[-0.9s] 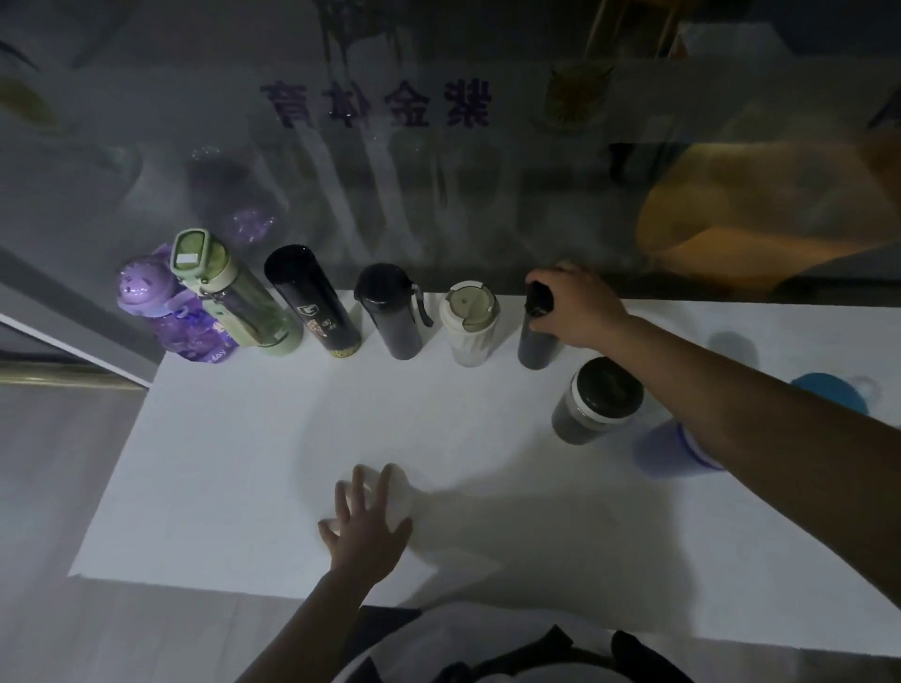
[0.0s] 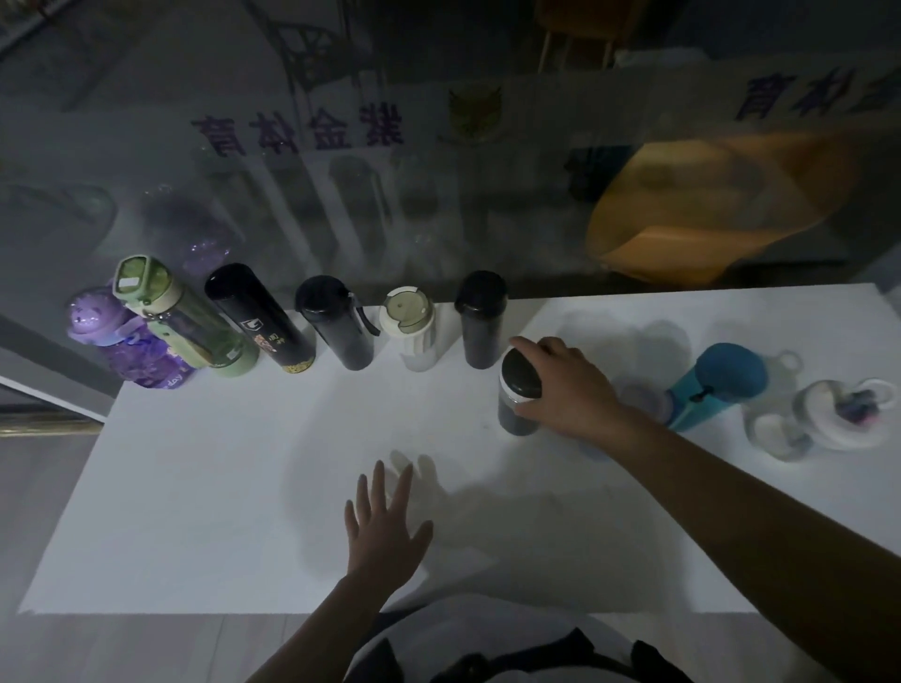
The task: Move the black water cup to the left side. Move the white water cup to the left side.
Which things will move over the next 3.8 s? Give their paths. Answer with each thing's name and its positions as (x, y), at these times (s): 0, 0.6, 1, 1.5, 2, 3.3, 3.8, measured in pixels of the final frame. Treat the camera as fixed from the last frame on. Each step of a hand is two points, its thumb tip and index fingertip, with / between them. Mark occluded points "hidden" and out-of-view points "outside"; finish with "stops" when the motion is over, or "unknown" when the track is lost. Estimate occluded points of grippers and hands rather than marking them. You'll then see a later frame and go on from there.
black cup with white band: (520, 391) (557, 321) (549, 320) (554, 316) stops
lavender cup with white lid: (633, 410) (633, 410) (633, 410) (633, 410) (633, 410) (643, 322) (642, 320)
teal blue cup: (715, 384) (715, 384) (715, 384) (715, 384) (715, 384) (780, 404) (774, 392)
left hand: (432, 517)/(405, 463) (432, 535)/(415, 477) (428, 537)/(412, 477) (438, 521)/(422, 469) (573, 438)/(560, 364) (679, 327)/(669, 273) (674, 327)/(669, 254)
right hand: (517, 406)/(515, 341) (557, 333)/(550, 280) (545, 331)/(545, 279) (535, 315)/(556, 268) (713, 404)/(746, 367) (753, 426)/(751, 367) (766, 400)/(758, 347)

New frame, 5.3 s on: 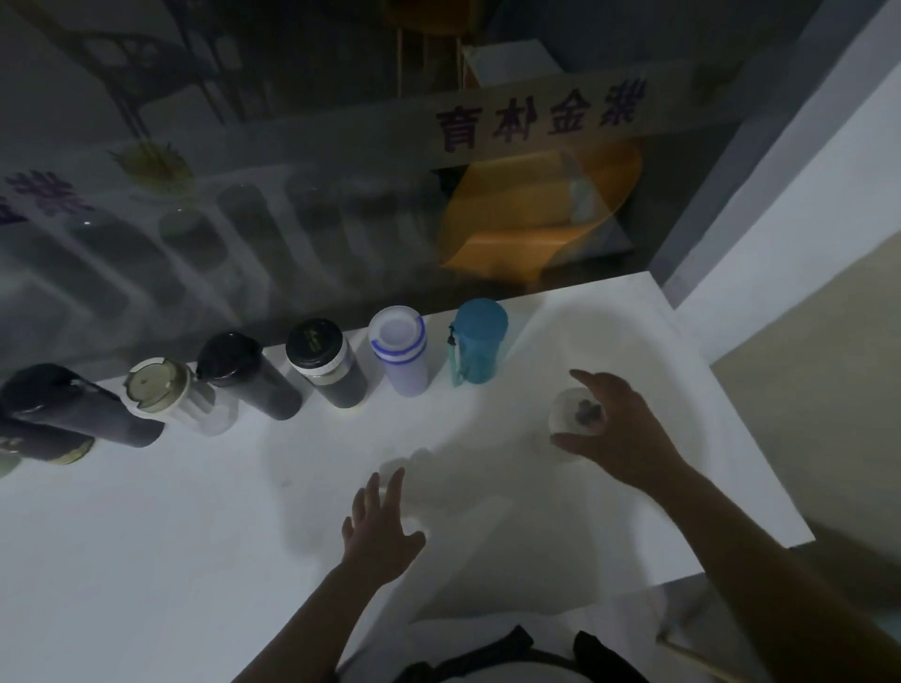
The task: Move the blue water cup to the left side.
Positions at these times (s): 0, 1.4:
white cup with ring loop: (577, 417) (544, 333)
left hand: (425, 529)/(398, 465) (429, 542)/(403, 486)
right hand: (547, 439)/(571, 376) (535, 350)/(548, 283)

